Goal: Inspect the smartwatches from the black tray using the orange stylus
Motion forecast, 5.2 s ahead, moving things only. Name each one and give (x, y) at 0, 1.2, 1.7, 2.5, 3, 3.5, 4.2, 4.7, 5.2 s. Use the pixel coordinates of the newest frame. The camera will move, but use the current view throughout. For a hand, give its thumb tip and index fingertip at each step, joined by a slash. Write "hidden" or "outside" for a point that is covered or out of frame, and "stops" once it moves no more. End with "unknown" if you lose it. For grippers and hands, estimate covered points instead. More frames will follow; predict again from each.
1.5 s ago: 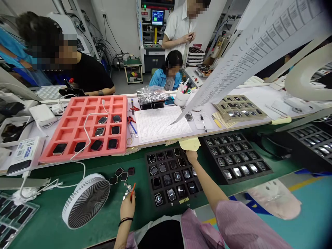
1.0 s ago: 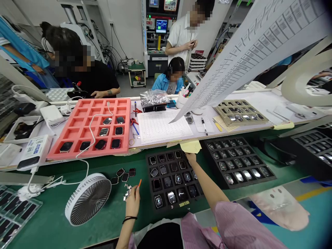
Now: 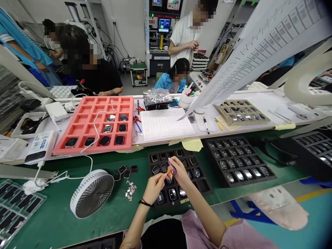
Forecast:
orange stylus: (169, 170) (138, 186) (138, 187) (137, 189) (136, 190) (161, 183) (170, 181) (168, 183) (167, 180)
square smartwatch: (173, 169) (190, 153) hidden hidden hidden hidden (187, 153) stops
square smartwatch: (184, 163) (184, 163) (184, 163) (185, 163) (183, 161) (173, 170) (173, 178) stops
left hand: (167, 173)/(169, 181) (141, 186)/(141, 192) (138, 189)/(140, 189) (137, 190)/(138, 191) (137, 190)/(138, 191) (159, 184)/(160, 192) (169, 183)/(169, 194) (169, 183)/(169, 196) (167, 181)/(168, 193)
right hand: (169, 159)/(171, 164) (190, 148)/(189, 148) unknown

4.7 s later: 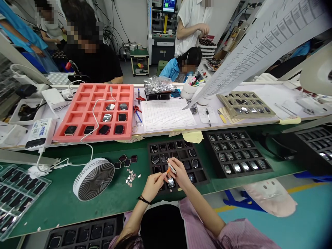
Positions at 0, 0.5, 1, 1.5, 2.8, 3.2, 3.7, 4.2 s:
orange stylus: (167, 172) (166, 169) (140, 170) (137, 178) (138, 180) (140, 178) (146, 171) (148, 175)
square smartwatch: (172, 167) (173, 167) (182, 156) (180, 154) (183, 155) stops
square smartwatch: (155, 160) (155, 160) (155, 160) (155, 160) (154, 160) (157, 160) (154, 169) (155, 166)
left hand: (167, 172)/(167, 183) (166, 170)/(166, 181) (145, 171)/(144, 179) (138, 178)/(137, 178) (139, 180)/(140, 181) (141, 178)/(142, 179) (149, 172)/(150, 176) (152, 173)/(154, 175)
right hand: (169, 160)/(169, 164) (169, 160)/(168, 164) (180, 153)/(180, 154) (177, 154)/(175, 153) (154, 161)/(153, 159) (154, 163)/(155, 161) (152, 172)/(154, 165) (156, 166)/(158, 163)

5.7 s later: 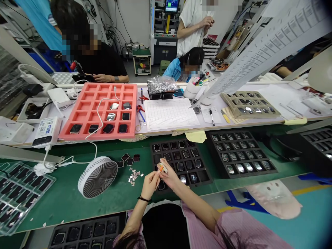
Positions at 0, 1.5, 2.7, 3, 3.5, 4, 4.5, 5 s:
orange stylus: (160, 169) (141, 176) (148, 175) (155, 175) (156, 177) (163, 172) (166, 171) (166, 171)
square smartwatch: (163, 168) (158, 167) (158, 158) stops
left hand: (160, 171)/(162, 179) (142, 177)/(143, 176) (149, 177)/(150, 178) (155, 176)/(157, 178) (157, 177)/(158, 180) (164, 172)/(166, 178) stops
right hand: (161, 160)/(161, 163) (158, 170)/(157, 168) (170, 169)/(170, 169) (171, 168)/(170, 168) (166, 167)/(167, 164) (168, 163)/(167, 163) (166, 161)/(168, 165) (166, 163)/(167, 169)

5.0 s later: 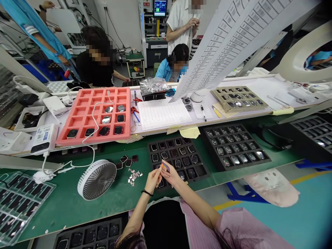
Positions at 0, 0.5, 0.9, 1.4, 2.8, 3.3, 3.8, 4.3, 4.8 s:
orange stylus: (162, 167) (144, 171) (139, 178) (139, 180) (134, 177) (141, 177) (156, 181) (158, 186) (160, 191)
left hand: (162, 167)/(162, 176) (148, 171)/(146, 179) (140, 179)/(141, 183) (140, 179)/(140, 181) (135, 178)/(135, 180) (143, 178)/(142, 177) (156, 183)/(156, 180) (159, 186)/(160, 185) (165, 188)/(159, 181)
right hand: (162, 160)/(163, 166) (167, 160)/(168, 161) (168, 165)/(164, 166) (167, 165)/(164, 164) (190, 160)/(192, 156) (194, 157)/(198, 157) (191, 174)/(192, 172) (181, 174)/(185, 176) (178, 175)/(180, 177)

